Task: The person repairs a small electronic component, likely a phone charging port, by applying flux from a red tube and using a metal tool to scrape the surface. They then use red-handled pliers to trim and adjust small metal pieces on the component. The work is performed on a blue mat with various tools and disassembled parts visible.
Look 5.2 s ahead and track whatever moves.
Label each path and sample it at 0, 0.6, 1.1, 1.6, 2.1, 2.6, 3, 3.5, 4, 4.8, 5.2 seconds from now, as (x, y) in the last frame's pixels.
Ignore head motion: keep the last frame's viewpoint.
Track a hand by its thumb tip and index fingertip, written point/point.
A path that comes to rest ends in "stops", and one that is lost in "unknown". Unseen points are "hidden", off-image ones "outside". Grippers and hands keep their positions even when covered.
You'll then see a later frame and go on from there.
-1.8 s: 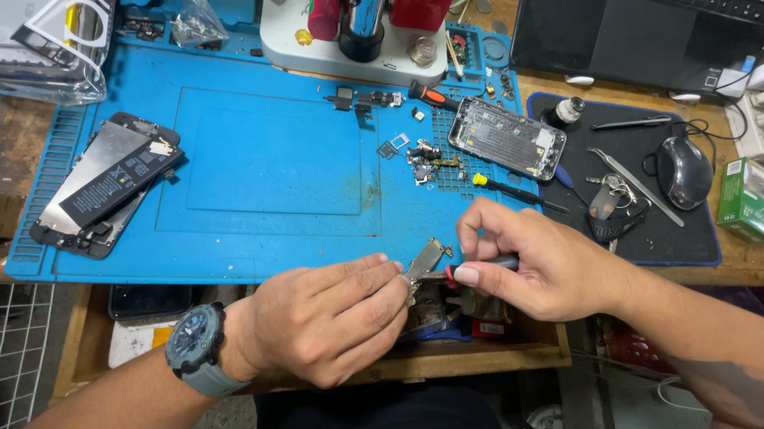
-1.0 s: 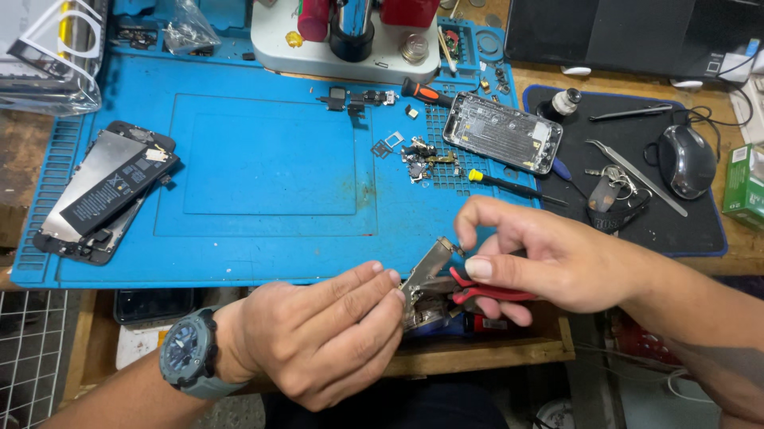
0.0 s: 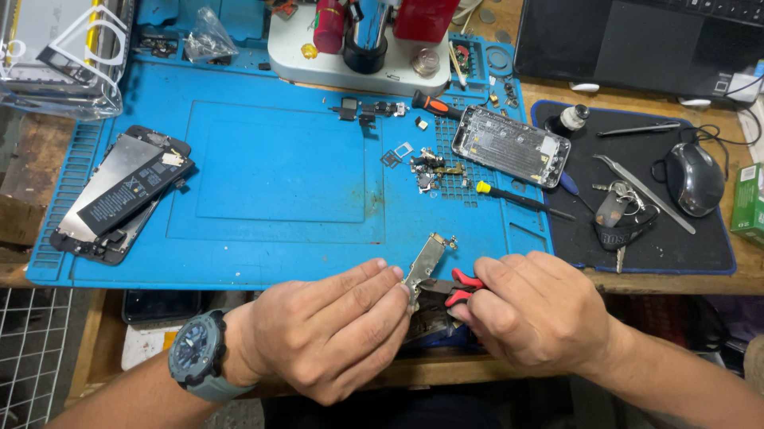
red-handled cutting pliers: (463, 290) (479, 274) (460, 276) (460, 272) (483, 258) (497, 236) (502, 227) (558, 318) (454, 331) (453, 319) (454, 316)
narrow phone logic board: (423, 265) (419, 255) (415, 248) (419, 250) (425, 264) (439, 244) (394, 216) (432, 276) (428, 273) (426, 281) (426, 282)
left hand: (393, 330)/(399, 306) (386, 315)/(396, 295) (392, 323)/(398, 292) (394, 324)/(398, 295) (385, 293)/(391, 281) (406, 275)/(401, 204) (408, 236)/(427, 225) (394, 286)/(405, 270) (404, 290)/(409, 262) (393, 303)/(409, 276) (397, 302)/(410, 276)
right hand: (455, 303)/(480, 293) (479, 289)/(503, 269) (446, 291)/(472, 270) (446, 288)/(473, 267) (467, 285)/(494, 248) (476, 269)/(464, 219) (497, 266)/(479, 184) (556, 334)/(540, 306) (461, 322)/(430, 333) (457, 312)/(428, 326) (457, 312)/(440, 334)

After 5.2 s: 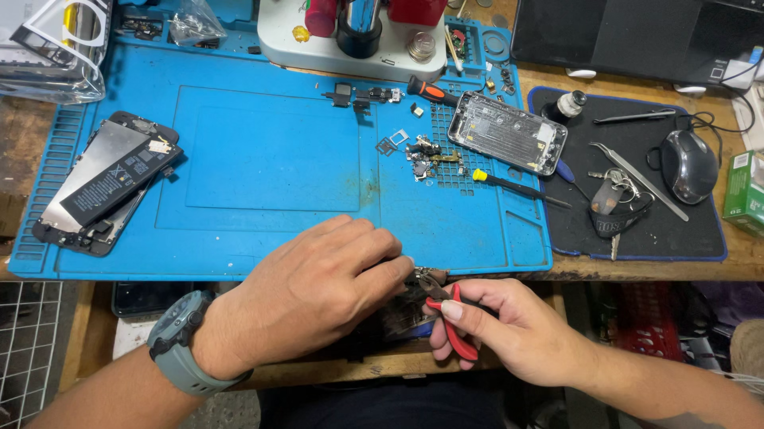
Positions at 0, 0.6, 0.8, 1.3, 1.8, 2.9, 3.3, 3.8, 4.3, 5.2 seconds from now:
red-handled cutting pliers: (448, 307) (454, 301) (454, 299) (452, 306) (450, 305) (458, 300) (458, 300) (459, 296) (461, 298) (464, 287)
left hand: (390, 294)/(404, 268) (397, 298)/(403, 270) (396, 296)/(402, 269) (398, 297)/(401, 271) (397, 299)/(401, 272) (398, 281)/(403, 255) (394, 285)/(407, 255) (396, 284)/(409, 255) (398, 287)/(415, 258) (423, 274)/(433, 262)
right hand: (451, 303)/(434, 326) (452, 301)/(447, 331) (450, 298)/(447, 328) (453, 305)/(442, 334) (448, 305)/(447, 338) (444, 305)/(448, 309) (441, 305)/(451, 308) (445, 302)/(454, 304) (449, 305)/(458, 312) (445, 297)/(446, 289)

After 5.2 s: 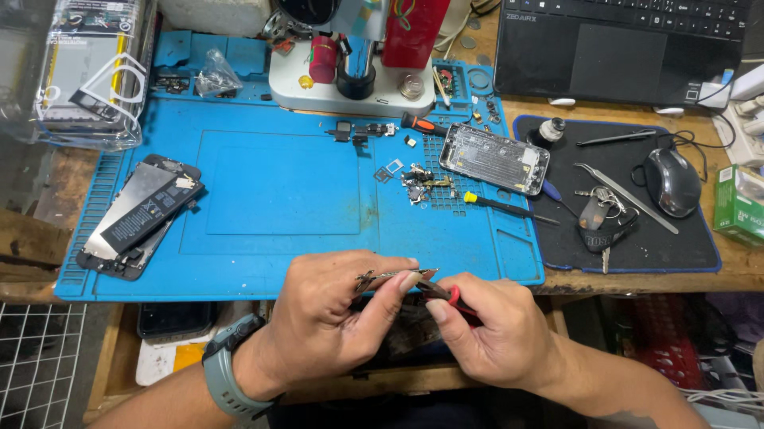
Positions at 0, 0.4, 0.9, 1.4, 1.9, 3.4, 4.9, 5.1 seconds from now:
red-handled cutting pliers: (451, 296) (445, 299) (450, 295) (458, 292) (452, 292) (452, 301) (505, 247) (532, 244)
narrow phone logic board: (396, 278) (389, 273) (394, 273) (404, 280) (391, 268) (394, 276) (358, 225) (352, 216)
left hand: (407, 280)/(414, 268) (402, 276)/(412, 272) (407, 276)/(414, 268) (416, 286)/(417, 269) (407, 268)/(410, 281) (404, 278)/(399, 302) (355, 214)/(375, 231) (351, 211)/(360, 211)
right hand: (433, 305)/(436, 298) (427, 302)/(434, 286) (432, 301)/(438, 286) (441, 305)/(441, 303) (433, 299)/(443, 282) (431, 306)/(440, 288) (468, 269)/(487, 227) (502, 264)/(533, 216)

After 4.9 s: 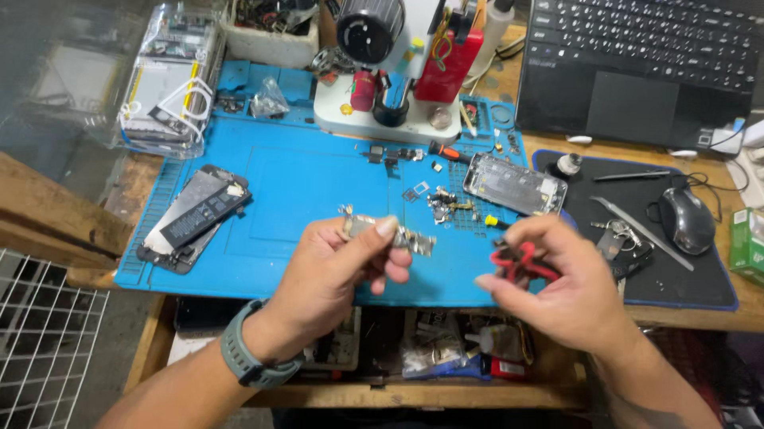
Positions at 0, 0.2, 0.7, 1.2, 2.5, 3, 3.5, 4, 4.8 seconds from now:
red-handled cutting pliers: (523, 263) (548, 260) (533, 258) (495, 243) (461, 233) (467, 243) (461, 248) (464, 255) (473, 270)
narrow phone logic board: (388, 234) (383, 225) (409, 226) (413, 211) (427, 226) (436, 231) (429, 235) (431, 242) (437, 255)
left hand: (386, 223)/(403, 241) (383, 221)/(390, 222) (402, 228)/(409, 232) (405, 233)/(408, 224) (428, 249)/(438, 241) (434, 249)/(447, 231) (428, 253)/(446, 233) (423, 258)/(448, 240) (419, 267)/(448, 253)
right hand: (487, 282)/(506, 243) (519, 278)/(550, 235) (504, 252)/(533, 222) (480, 249)/(486, 219) (437, 246)/(474, 231) (441, 250)/(471, 228) (441, 260)/(461, 242) (455, 263)/(462, 257) (481, 263)/(476, 302)

